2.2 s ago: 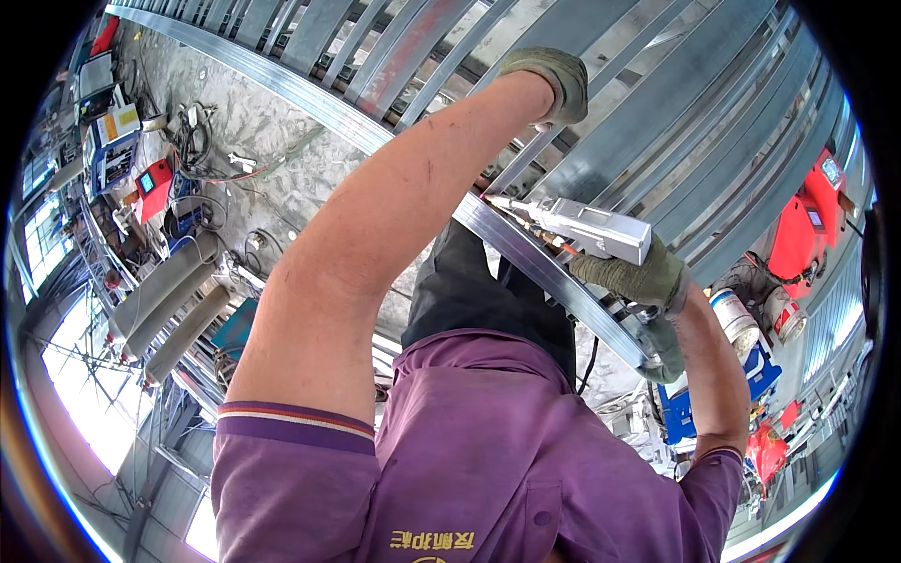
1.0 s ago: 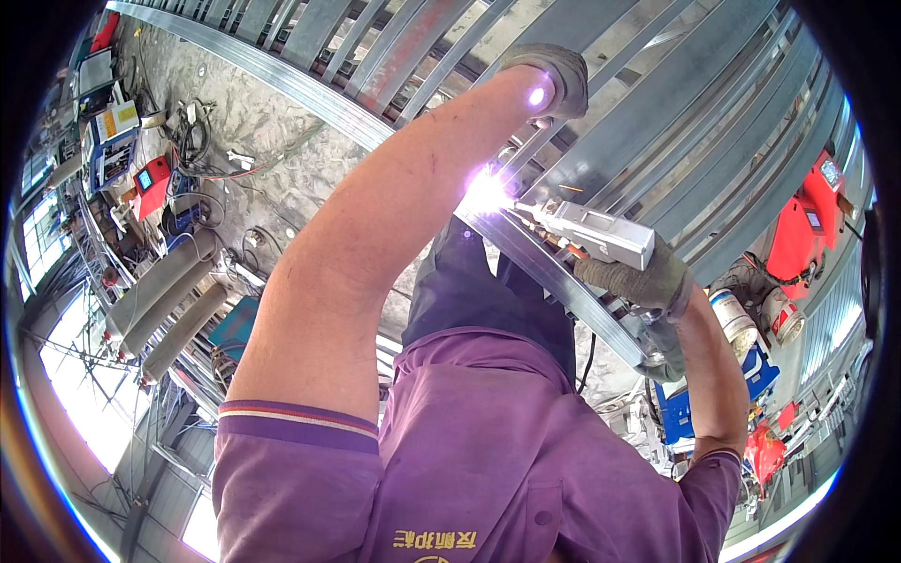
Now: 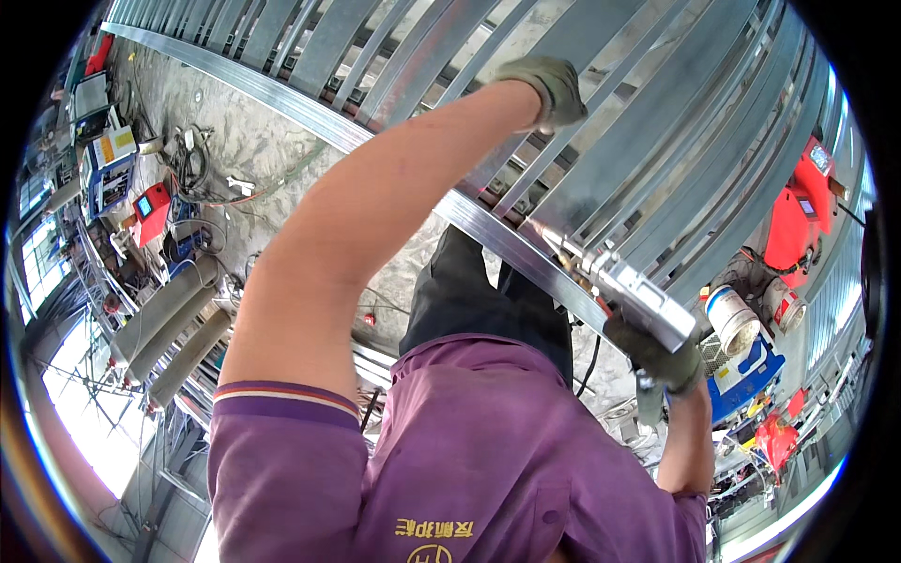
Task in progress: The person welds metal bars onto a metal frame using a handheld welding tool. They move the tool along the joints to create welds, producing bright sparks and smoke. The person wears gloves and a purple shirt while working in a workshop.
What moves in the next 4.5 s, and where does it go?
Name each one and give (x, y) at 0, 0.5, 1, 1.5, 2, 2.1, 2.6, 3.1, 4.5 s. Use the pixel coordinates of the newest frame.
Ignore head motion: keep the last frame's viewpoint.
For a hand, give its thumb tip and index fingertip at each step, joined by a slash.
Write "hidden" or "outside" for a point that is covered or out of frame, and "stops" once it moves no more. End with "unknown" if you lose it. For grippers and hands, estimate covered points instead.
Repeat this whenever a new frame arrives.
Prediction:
silver handheld laser welding gun: (633, 293) (625, 275) (561, 197) (553, 194) (553, 195) (552, 197) (551, 199) (554, 201) (564, 208)
left hand: (567, 112)/(550, 110) (528, 101)/(508, 81) (525, 106)/(501, 86) (528, 106)/(503, 87) stops
right hand: (611, 338)/(613, 313) (596, 320)/(598, 297) (540, 241)/(543, 207) (534, 236)/(533, 204) (537, 238)/(533, 208) (535, 237)/(532, 208) (533, 240)/(531, 209) (535, 240)/(536, 212) (544, 246)/(544, 213)

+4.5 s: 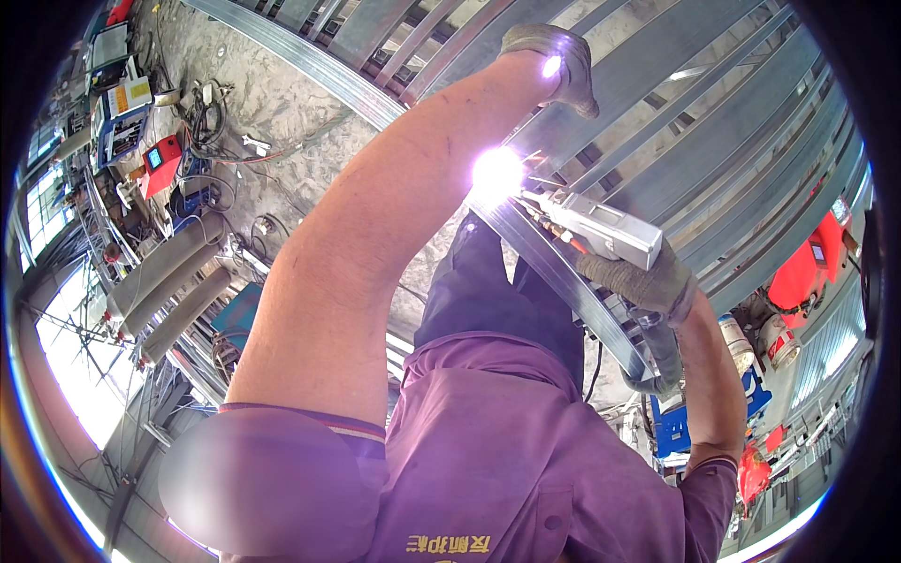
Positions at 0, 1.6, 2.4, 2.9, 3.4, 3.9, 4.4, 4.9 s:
silver handheld laser welding gun: (605, 229) (617, 242) (640, 252) (602, 221) (593, 221) (594, 223) (598, 226) (603, 229)
right hand: (581, 265)/(584, 230) (595, 282)/(595, 241) (607, 289)/(605, 247) (578, 261)/(578, 219) (569, 258)/(569, 223) (571, 262)/(569, 224) (576, 264)/(575, 227) (579, 265)/(580, 226)

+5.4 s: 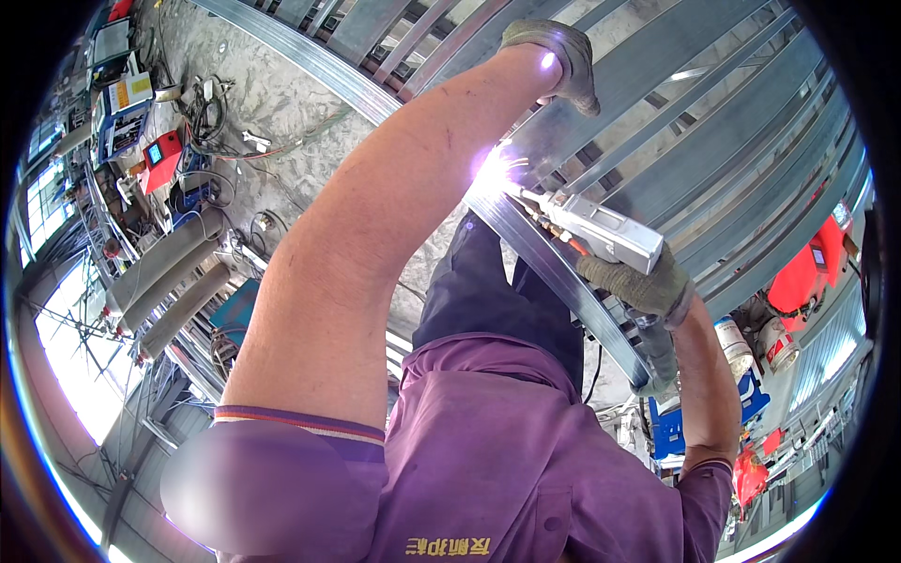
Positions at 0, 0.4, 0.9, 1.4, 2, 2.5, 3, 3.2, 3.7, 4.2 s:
silver handheld laser welding gun: (607, 232) (610, 235) (615, 238) (618, 243) (622, 249) (625, 253) (630, 264) (624, 264) (615, 267) (622, 246)
right hand: (583, 270)/(585, 231) (586, 275)/(586, 236) (591, 280)/(592, 240) (596, 285)/(595, 245) (601, 289)/(599, 248) (602, 293)/(601, 253) (605, 298)/(602, 263) (602, 300)/(602, 271) (598, 303)/(599, 276) (593, 284)/(596, 250)

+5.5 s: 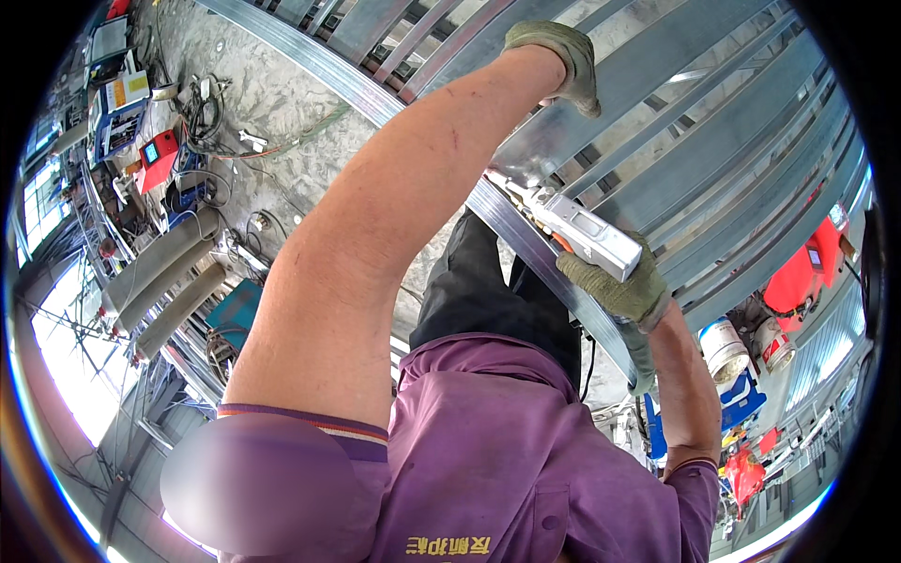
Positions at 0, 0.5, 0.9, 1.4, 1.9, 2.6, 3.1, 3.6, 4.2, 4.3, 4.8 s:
silver handheld laser welding gun: (586, 234) (589, 235) (593, 236) (597, 239) (601, 241) (604, 244) (608, 248) (611, 252) (615, 257) stops
right hand: (564, 267)/(565, 235) (566, 270)/(567, 234) (570, 274)/(569, 237) (572, 276)/(573, 241) (576, 279)/(577, 244) (581, 282)/(582, 249) (584, 285)/(585, 256) (590, 290)/(588, 253) (593, 294)/(592, 262) (593, 294)/(592, 263) (595, 298)/(596, 271)

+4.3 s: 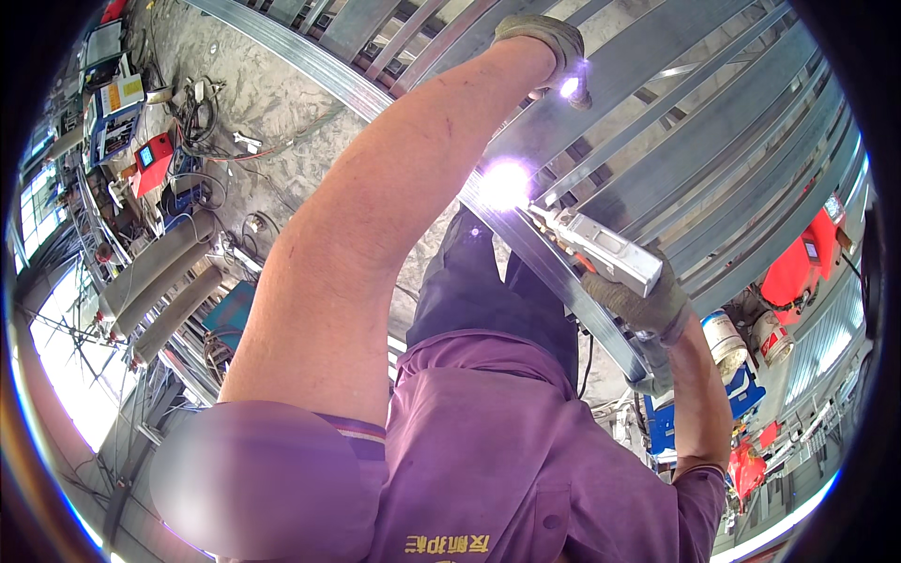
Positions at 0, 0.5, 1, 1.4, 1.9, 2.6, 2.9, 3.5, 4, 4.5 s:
silver handheld laser welding gun: (610, 251) (612, 255) (627, 280) (618, 274) (603, 213) (582, 211) (577, 214) (579, 213) (582, 214) (586, 217)
left hand: (584, 107)/(550, 84) (584, 108)/(549, 87) (581, 111)/(553, 87) (586, 98)/(551, 79) (377, 112)/(328, 79) (386, 123)/(329, 77) (387, 123)/(331, 77) (385, 117)/(339, 79) (386, 118)/(334, 78) (386, 115)/(333, 75)
right hand: (588, 286)/(587, 256) (590, 291)/(590, 264) (597, 308)/(603, 284) (586, 305)/(597, 279) (579, 254)/(583, 213) (565, 255)/(563, 219) (563, 254)/(560, 224) (564, 254)/(561, 225) (567, 257)/(564, 225) (569, 259)/(567, 228)

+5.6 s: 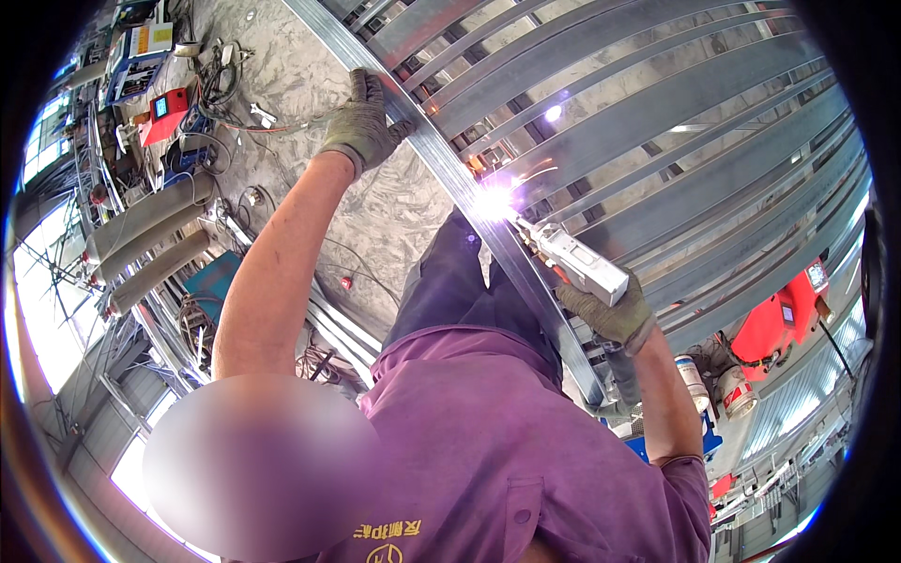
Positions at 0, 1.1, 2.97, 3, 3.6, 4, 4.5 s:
silver handheld laser welding gun: (580, 263) (586, 275) (567, 314) (568, 302) (569, 214) (559, 214) (555, 221)
left hand: (414, 122)/(371, 77) (410, 123)/(369, 76) (538, 120)/(534, 115) (539, 120)/(535, 116) (545, 126)/(534, 113) (545, 126)/(542, 114) (539, 121)/(538, 118)
right hand: (559, 296)/(564, 268) (566, 308)/(570, 283) (527, 330)/(544, 300) (529, 325)/(546, 296) (544, 245)/(551, 212) (537, 246)/(542, 214) (534, 255)/(539, 224)

